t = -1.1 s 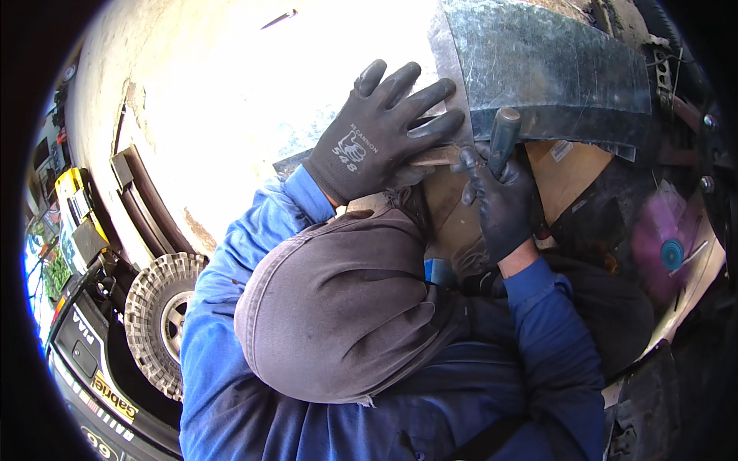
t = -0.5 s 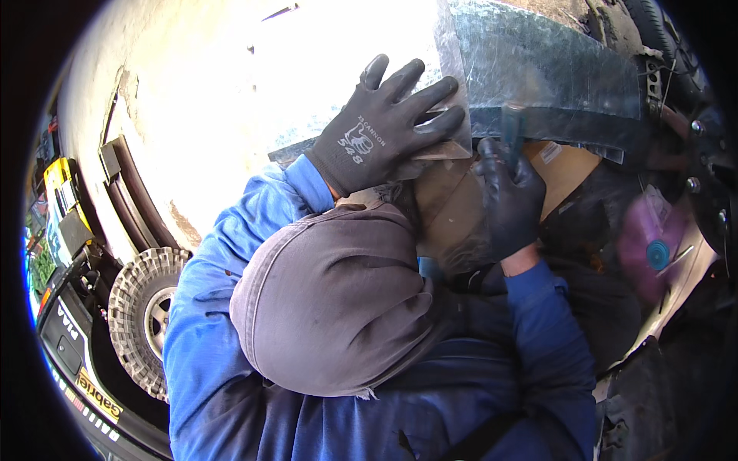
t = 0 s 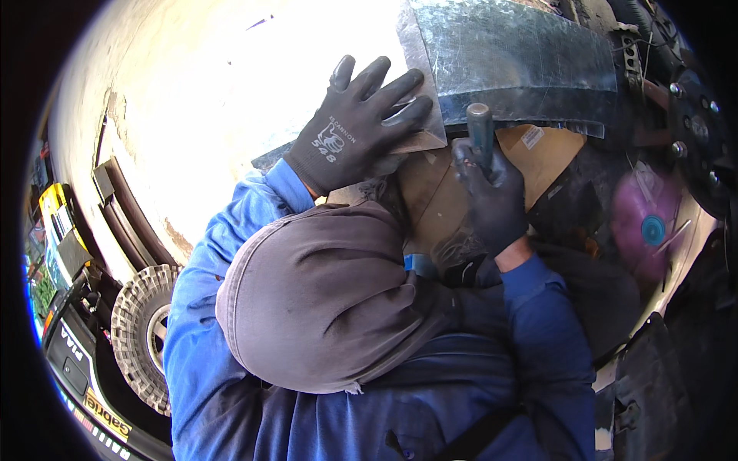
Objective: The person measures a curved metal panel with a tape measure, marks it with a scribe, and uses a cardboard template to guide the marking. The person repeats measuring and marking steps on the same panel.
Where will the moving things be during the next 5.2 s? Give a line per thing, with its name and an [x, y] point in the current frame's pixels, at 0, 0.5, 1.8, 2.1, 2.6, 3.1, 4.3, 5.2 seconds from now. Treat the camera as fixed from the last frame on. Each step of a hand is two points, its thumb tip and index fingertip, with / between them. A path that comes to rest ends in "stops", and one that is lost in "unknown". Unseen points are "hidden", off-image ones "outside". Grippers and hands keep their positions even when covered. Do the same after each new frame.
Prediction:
teal-handled scribe: [481, 136] [528, 169] [467, 154] [462, 154] [450, 101] hidden hidden [530, 83]
steel L-shaped square ruler: [422, 74] [421, 75] [424, 80] [420, 71] [420, 71] [418, 65] [453, 84] [444, 69]
left hand: [395, 157]/[431, 100] [398, 155]/[429, 104] [396, 167]/[436, 108] [393, 156]/[431, 101] [399, 146]/[432, 102] [403, 142]/[431, 99] [387, 126]/[398, 86] [388, 123]/[395, 79]
right hand: [465, 157]/[460, 147] [483, 161]/[479, 141] [470, 174]/[465, 131] [471, 188]/[463, 146] [452, 108]/[450, 76] [473, 167]/[474, 137] [517, 109]/[502, 70] [509, 84]/[513, 58]

